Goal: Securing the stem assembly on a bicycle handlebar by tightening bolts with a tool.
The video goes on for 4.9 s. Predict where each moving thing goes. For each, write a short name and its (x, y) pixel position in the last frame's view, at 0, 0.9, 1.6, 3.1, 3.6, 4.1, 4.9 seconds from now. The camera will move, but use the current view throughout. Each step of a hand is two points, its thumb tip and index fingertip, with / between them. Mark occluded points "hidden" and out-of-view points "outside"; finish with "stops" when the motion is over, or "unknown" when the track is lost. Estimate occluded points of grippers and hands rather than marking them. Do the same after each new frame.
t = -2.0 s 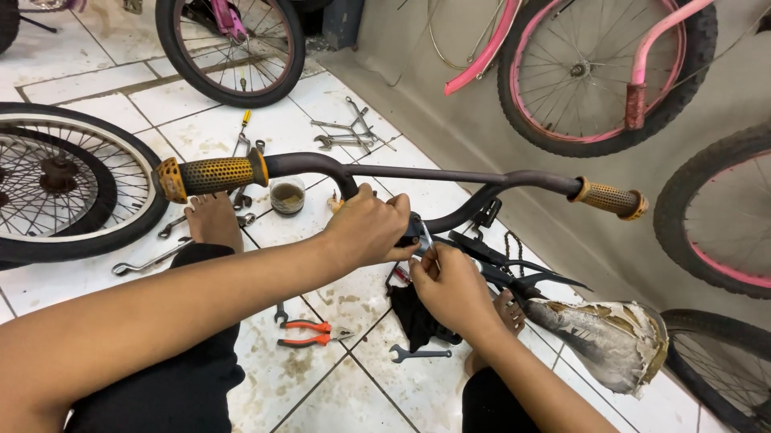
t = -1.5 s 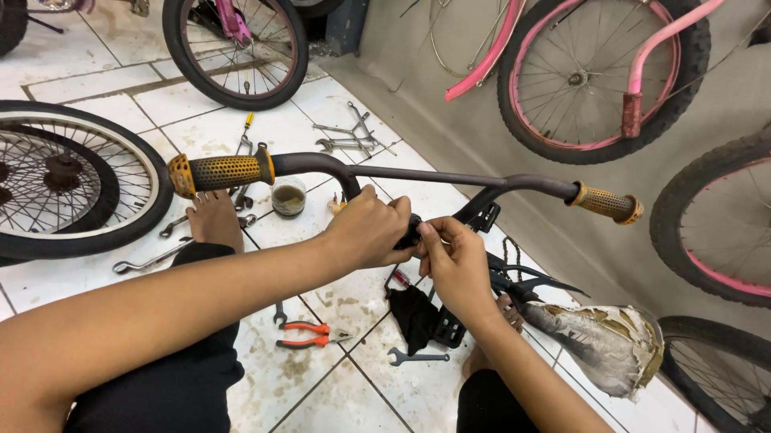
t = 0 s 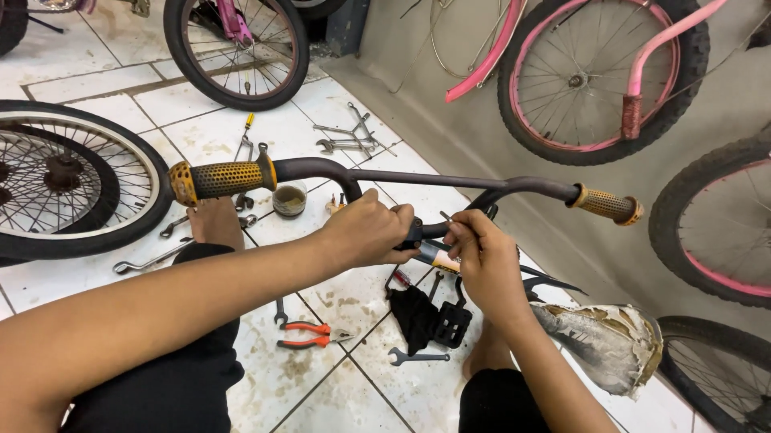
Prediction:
silver hex key: (448, 219) (501, 235) (431, 234) (446, 229) (452, 229) (442, 229) (442, 234)
right hand: (457, 225)/(447, 226) (439, 233)/(423, 237) (432, 228)/(435, 236) (436, 243)/(468, 237) (445, 240)/(484, 233) (444, 235)/(476, 234) (434, 242)/(462, 265)

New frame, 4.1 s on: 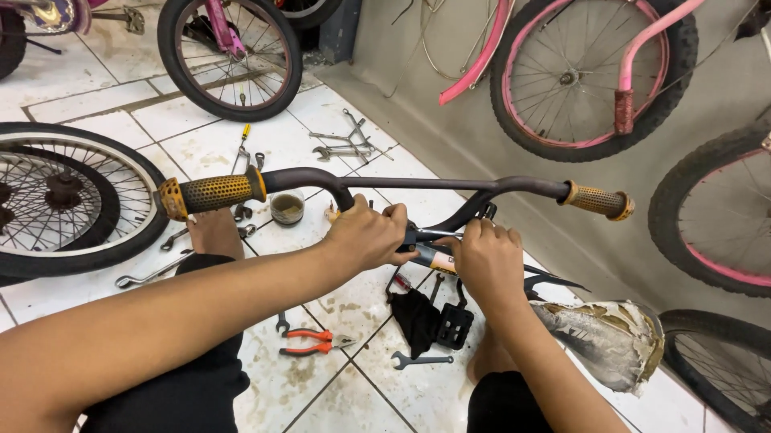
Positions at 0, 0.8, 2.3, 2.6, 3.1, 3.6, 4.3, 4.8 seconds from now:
silver hex key: (438, 233) (437, 239) (433, 239) (431, 238) (431, 239) (421, 237) stops
right hand: (440, 239)/(472, 237) (429, 247)/(458, 269) (412, 227)/(420, 229) (410, 230)/(415, 242) (419, 230)/(412, 239) (417, 232)/(412, 243) (428, 236)/(415, 237) (428, 234)/(415, 240)

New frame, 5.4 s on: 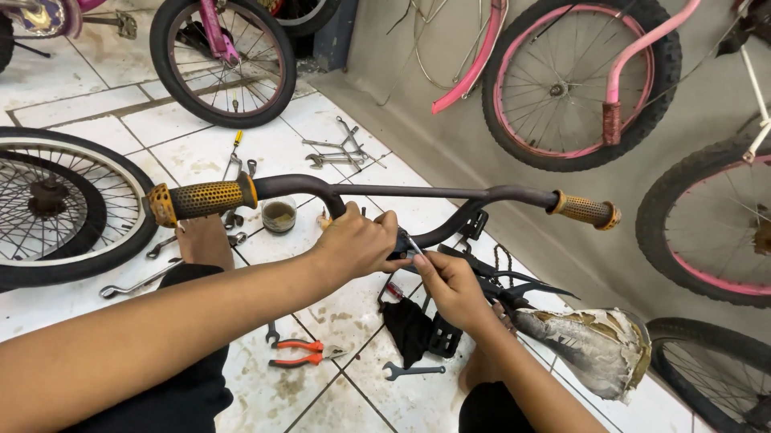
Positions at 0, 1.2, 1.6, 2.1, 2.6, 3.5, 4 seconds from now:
silver hex key: (417, 248) (410, 241) (410, 241) (407, 241) (433, 235) (483, 239) (486, 247)
left hand: (408, 260)/(376, 236) (405, 259)/(376, 235) (406, 264)/(375, 236) (405, 265)/(376, 238) (398, 261)/(374, 238) stops
right hand: (418, 255)/(419, 287) (412, 235)/(399, 256) (412, 238)/(400, 255) (412, 246)/(397, 256) (431, 245)/(428, 249) (428, 243)/(408, 234) (422, 239)/(411, 236)

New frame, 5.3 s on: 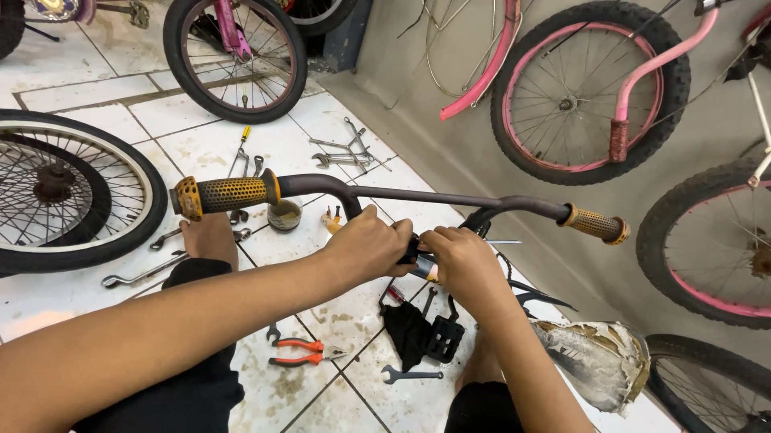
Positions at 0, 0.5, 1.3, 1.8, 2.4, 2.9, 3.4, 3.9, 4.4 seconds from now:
silver hex key: (494, 242) (491, 234) (426, 246) (427, 248) (494, 262) (426, 243) (433, 246) (433, 248) (440, 251)
right hand: (440, 249)/(423, 246) (445, 244)/(420, 238) (431, 241)/(427, 247) (437, 249)/(424, 245) (435, 252)/(422, 245) (427, 250)/(434, 250) (442, 248)/(455, 257) (436, 252)/(454, 266) (439, 261)/(468, 278)

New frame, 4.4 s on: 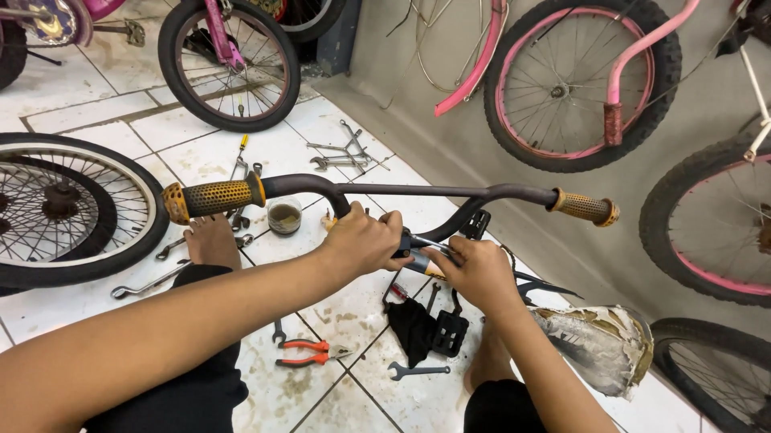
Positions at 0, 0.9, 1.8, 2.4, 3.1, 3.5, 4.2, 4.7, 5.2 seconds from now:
silver hex key: (431, 243) (428, 244) (422, 248) (432, 228) (418, 237) (417, 238) (485, 224) stops
right hand: (431, 254)/(460, 269) (439, 255)/(446, 271) (418, 249)/(414, 262) (433, 235)/(425, 244) (420, 240)/(412, 237) (418, 242)/(412, 237) (434, 239)/(413, 239) (431, 238)/(411, 239) (423, 236)/(416, 238)

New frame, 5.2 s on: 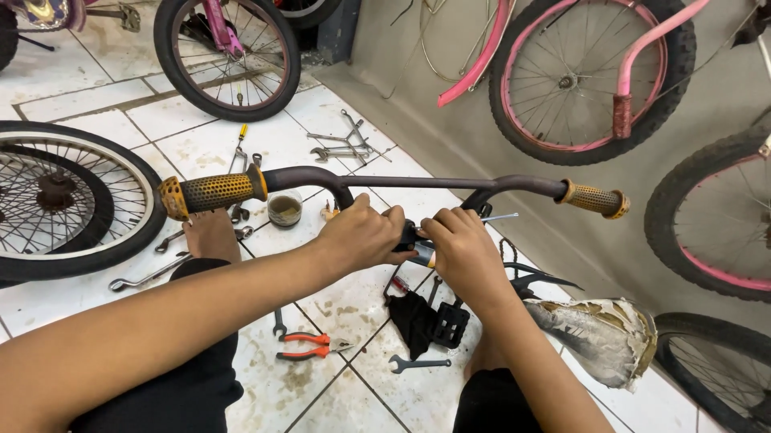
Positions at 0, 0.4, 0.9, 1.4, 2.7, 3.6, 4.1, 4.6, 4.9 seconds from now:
silver hex key: (492, 219) (490, 218) (445, 222) (442, 225) (434, 237) (417, 230) (440, 211) (488, 249) (487, 244)
left hand: (412, 254)/(385, 230) (412, 253)/(383, 227) (412, 250)/(386, 234) (416, 243)/(386, 220) (423, 244)/(387, 220) (390, 251)/(366, 223) (398, 254)/(369, 222) (402, 249)/(412, 204) (402, 249)/(396, 225)
right hand: (428, 231)/(421, 233) (426, 226)/(421, 225) (454, 235)/(476, 219) (451, 226)/(480, 233) (443, 245)/(462, 279) (419, 231)/(417, 228) (451, 217)/(441, 220) (439, 249)/(421, 243) (439, 250)/(419, 243)

